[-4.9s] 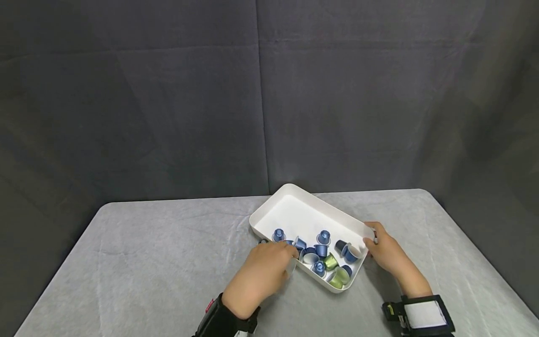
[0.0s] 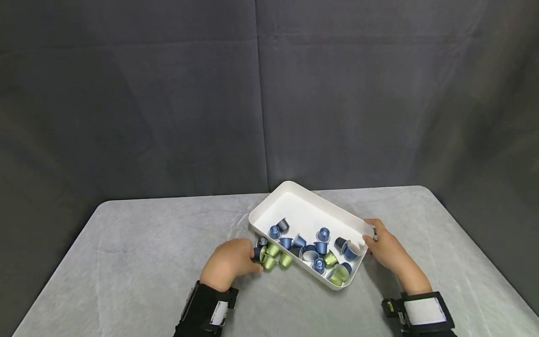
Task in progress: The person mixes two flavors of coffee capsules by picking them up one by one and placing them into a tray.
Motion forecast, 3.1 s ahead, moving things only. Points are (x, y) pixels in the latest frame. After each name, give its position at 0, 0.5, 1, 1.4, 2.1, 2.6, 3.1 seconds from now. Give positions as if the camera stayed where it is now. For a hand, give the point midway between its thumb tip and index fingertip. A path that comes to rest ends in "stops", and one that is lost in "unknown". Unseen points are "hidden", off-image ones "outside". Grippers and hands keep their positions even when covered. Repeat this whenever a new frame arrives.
black coffee capsule: (257, 266) (256, 265) (256, 262) (247, 249) (262, 233) (285, 240) (291, 243)
left hand: (258, 261) (256, 265) (256, 260) (251, 248) (265, 231) (285, 235) (291, 238)

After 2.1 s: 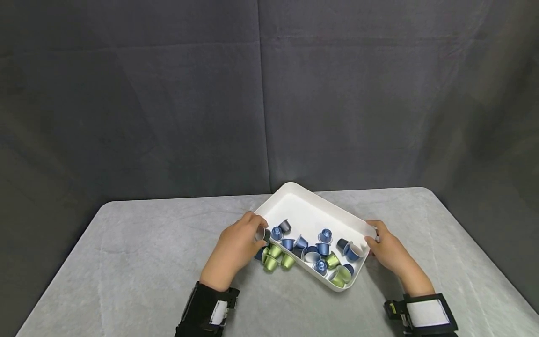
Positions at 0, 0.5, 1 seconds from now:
black coffee capsule: (264, 234) (287, 240) (293, 244)
left hand: (267, 231) (287, 236) (293, 239)

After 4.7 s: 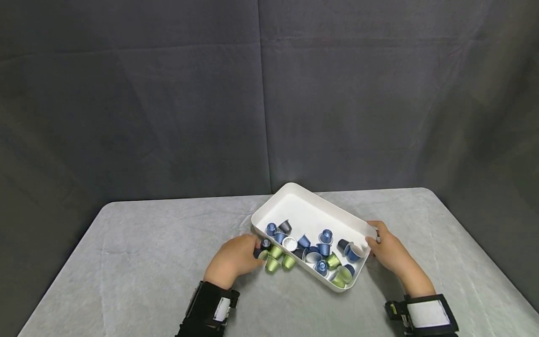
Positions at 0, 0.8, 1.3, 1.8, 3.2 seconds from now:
blue coffee capsule: (260, 254) (255, 250) (247, 238) (255, 224) (310, 232)
left hand: (261, 251) (256, 244) (250, 233) (258, 219) (306, 226)

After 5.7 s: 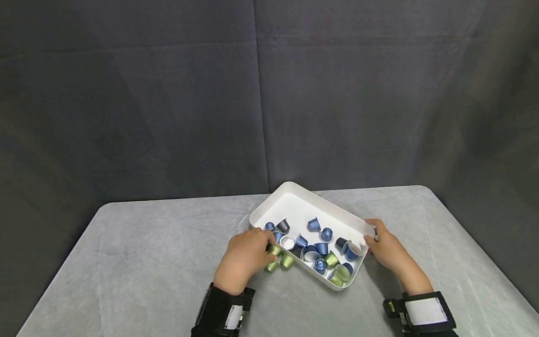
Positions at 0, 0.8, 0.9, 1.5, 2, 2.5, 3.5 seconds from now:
green coffee capsule: (271, 266) (273, 262) (273, 262) (273, 266) (272, 266) (270, 252) (302, 244)
left hand: (276, 248) (275, 260) (273, 261) (274, 266) (272, 266) (269, 254) (303, 240)

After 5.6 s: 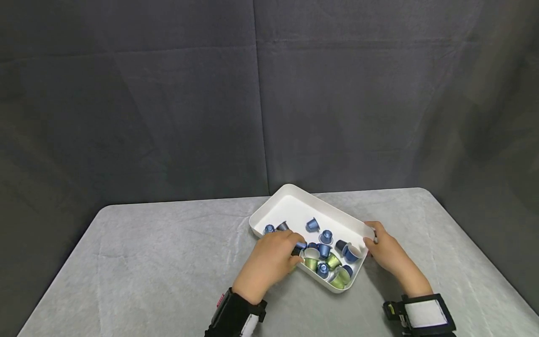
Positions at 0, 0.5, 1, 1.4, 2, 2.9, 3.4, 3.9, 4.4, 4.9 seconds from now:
black coffee capsule: hidden hidden (263, 245) (263, 245) (263, 245) (263, 246) (262, 245) (254, 243) (250, 238) (252, 227)
left hand: (301, 246) (287, 240) (272, 239) (264, 242) (260, 242) (266, 246) (265, 244) (257, 245) (254, 236) (256, 225)

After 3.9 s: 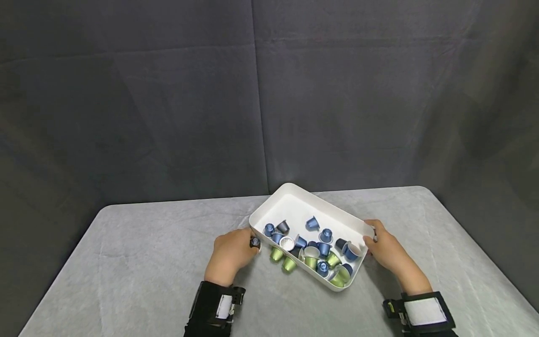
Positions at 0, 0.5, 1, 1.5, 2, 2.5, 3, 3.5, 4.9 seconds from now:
black coffee capsule: (254, 242) (250, 237) (252, 226) (266, 228) (282, 234) (289, 237) (284, 238) stops
left hand: (257, 244) (254, 235) (256, 224) (268, 225) (285, 231) (290, 233) (289, 232) (280, 233) (277, 254)

